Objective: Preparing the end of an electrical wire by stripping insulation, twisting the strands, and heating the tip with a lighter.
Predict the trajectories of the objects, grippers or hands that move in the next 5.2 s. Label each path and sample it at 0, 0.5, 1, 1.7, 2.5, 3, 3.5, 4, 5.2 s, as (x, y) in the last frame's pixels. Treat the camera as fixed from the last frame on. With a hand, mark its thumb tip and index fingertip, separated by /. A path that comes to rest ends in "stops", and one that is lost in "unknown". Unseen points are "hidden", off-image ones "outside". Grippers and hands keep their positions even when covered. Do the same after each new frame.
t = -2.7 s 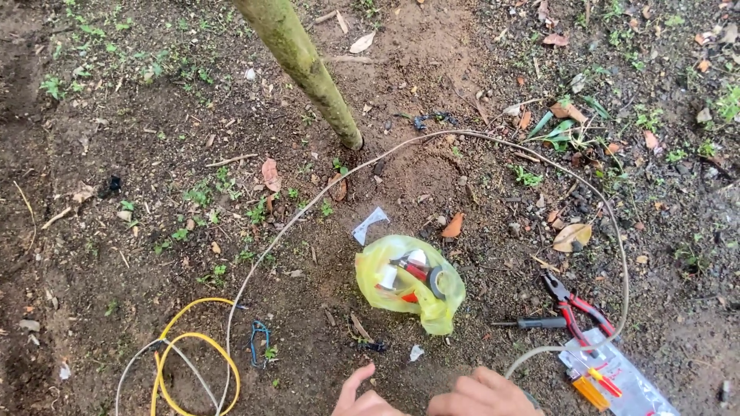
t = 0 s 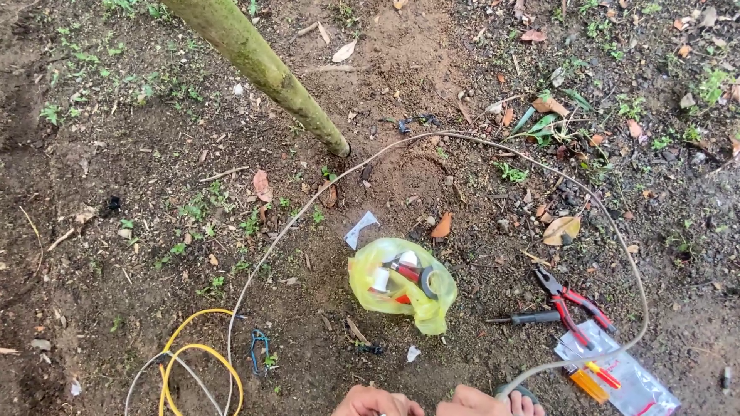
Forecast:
long grey electrical wire: (437, 133) (438, 133) (440, 132) (440, 131) (433, 135) (421, 129) (426, 131) stops
white plastic plug cover: hidden hidden hidden hidden (413, 356) (407, 319) (415, 288) (390, 276) (390, 276)
white plastic plug body: hidden hidden hidden hidden hidden hidden (413, 313) (415, 303) (411, 296)

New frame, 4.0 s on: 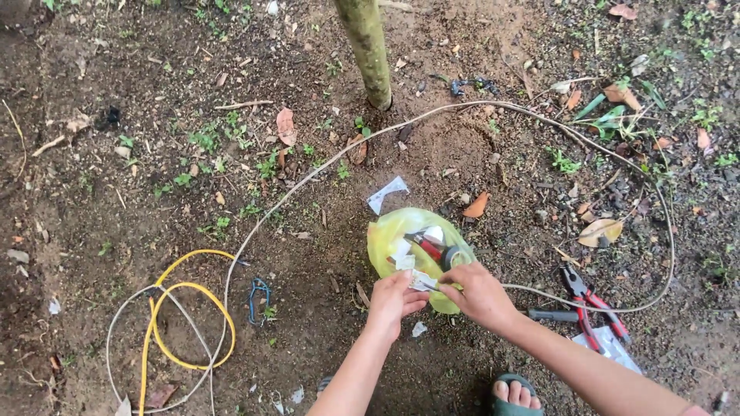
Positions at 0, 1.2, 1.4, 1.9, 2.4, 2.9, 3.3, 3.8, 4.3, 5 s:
long grey electrical wire: (476, 102) (476, 102) (479, 102) (482, 99) (481, 102) (494, 107) (531, 115) (513, 115) (489, 125) (495, 121)
white plastic plug body: (422, 281) (420, 273) (424, 277) (438, 288) (429, 277) (423, 276) stops
left hand: (407, 274)/(417, 274) (415, 285)/(415, 271) (416, 286)/(415, 270) (429, 288)/(433, 280) (421, 282)/(421, 267) (465, 299)/(474, 290) (405, 267)/(418, 250) (429, 334)/(447, 328) (450, 338)/(470, 332) (462, 355)/(480, 356)
right hand: (443, 288)/(446, 284) (445, 286)/(443, 288) (451, 282)/(447, 286) (461, 284)/(452, 289) (466, 289)/(456, 294) (481, 299)/(469, 296) (617, 316)/(613, 309) (581, 325)/(601, 318) (585, 324)/(601, 322) (565, 317)/(570, 297)

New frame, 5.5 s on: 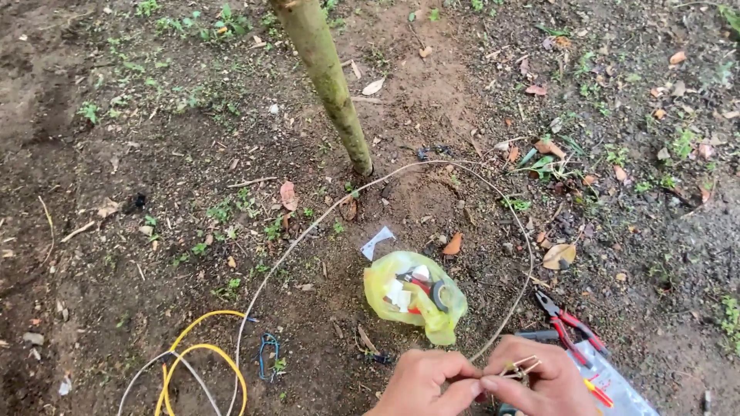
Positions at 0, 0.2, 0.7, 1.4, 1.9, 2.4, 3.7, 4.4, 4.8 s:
long grey electrical wire: (430, 162) (430, 162) (437, 161) (435, 162) (435, 162) (440, 162) (442, 158) stops
red and black combination pliers: (564, 322) (564, 322) (564, 322) (564, 322) (564, 322) (564, 322) (551, 320) (626, 346) (500, 382)
left hand: (471, 389)/(472, 388) (469, 389)/(472, 388) (464, 377)/(471, 378) (473, 382)/(477, 388) (482, 411)/outside (467, 405)/(465, 407) (428, 358)/(438, 363) (422, 348)/(436, 348) (439, 354)/(454, 350)
right hand: (487, 386)/(492, 383) (490, 386)/(494, 384) (475, 381)/(481, 373) (489, 384)/(487, 375) (481, 386)/(482, 390) (475, 378)/(476, 386) (558, 348)/(571, 339) (621, 364)/(610, 364) (509, 401)/(485, 389)

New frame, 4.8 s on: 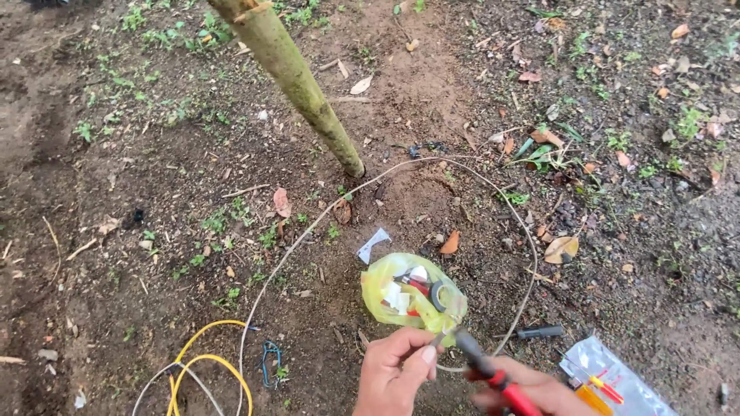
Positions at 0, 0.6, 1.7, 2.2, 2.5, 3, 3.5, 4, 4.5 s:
red and black combination pliers: (497, 379) (479, 374) (584, 328) (541, 374) (525, 383) (538, 377) (541, 370) (543, 364) (546, 359)
left hand: (429, 356)/(443, 351) (427, 358)/(433, 350) (427, 351)/(438, 346) (482, 366)/(491, 370) (482, 369)/(483, 376) (459, 345)/(468, 346) (459, 357)/(451, 353) (466, 350)/(470, 350) (468, 352)/(479, 348)
right hand: (507, 398)/(484, 387) (488, 381)/(480, 348) (591, 374)/(569, 334) (543, 380)/(526, 354) (531, 410)/(524, 392) (541, 388)/(544, 376) outside/(663, 401) outside/(651, 412) (558, 384)/(534, 358)

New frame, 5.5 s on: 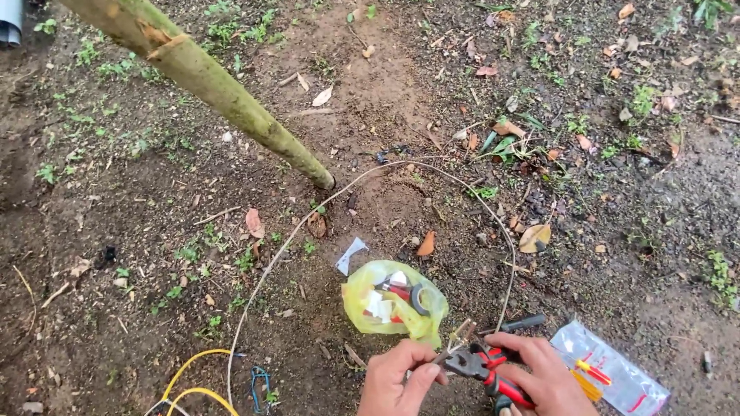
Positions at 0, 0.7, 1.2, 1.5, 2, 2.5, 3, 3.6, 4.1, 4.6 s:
red and black combination pliers: (487, 370) (481, 374) (483, 379) (480, 377) (482, 381) (481, 386) (478, 389) (480, 392) (480, 390) (482, 386)
left hand: (435, 370)/(436, 372) (432, 367)/(432, 371) (431, 366)/(433, 369) (434, 367)/(435, 369) (435, 369)/(436, 369) (435, 376)/(436, 379) (429, 380)/(430, 379) (431, 385)/(434, 382) (429, 381)/(432, 379) (431, 374)/(431, 376)
right hand: (493, 399)/(488, 372) (491, 399)/(485, 382) (494, 385)/(484, 372) (492, 386)/(480, 360) (494, 398)/(479, 379) (491, 408)/(476, 390) (492, 406)/(481, 396) (492, 409)/(494, 405) (489, 410)/(480, 397) (496, 406)/(495, 402)

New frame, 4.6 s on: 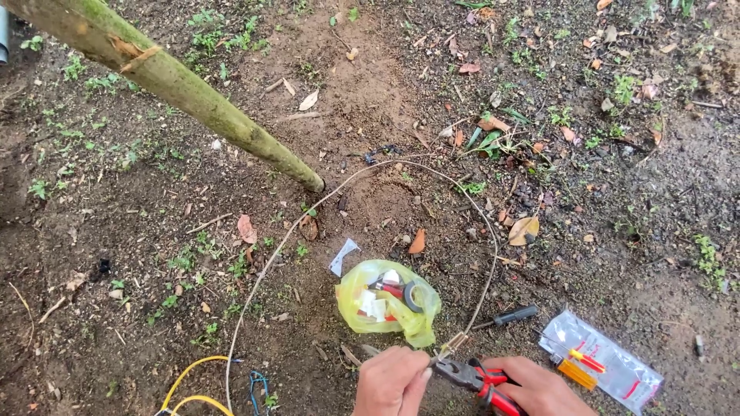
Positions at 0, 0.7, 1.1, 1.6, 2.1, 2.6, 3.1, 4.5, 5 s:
left hand: (428, 370)/(428, 372) (433, 366)/(435, 372) (429, 365)/(433, 368) (429, 369)/(430, 371) (431, 370)/(427, 375) (432, 371)/(431, 372) (436, 373)/(443, 379) (436, 372)/(435, 373) (442, 381)/(460, 372)
right hand: (496, 401)/(495, 397) outside/(488, 415) (496, 400)/(477, 381) (496, 400)/(493, 391) (497, 401)/(490, 390) (505, 404)/(496, 395) outside/(485, 410) (504, 414)/(492, 403) unknown

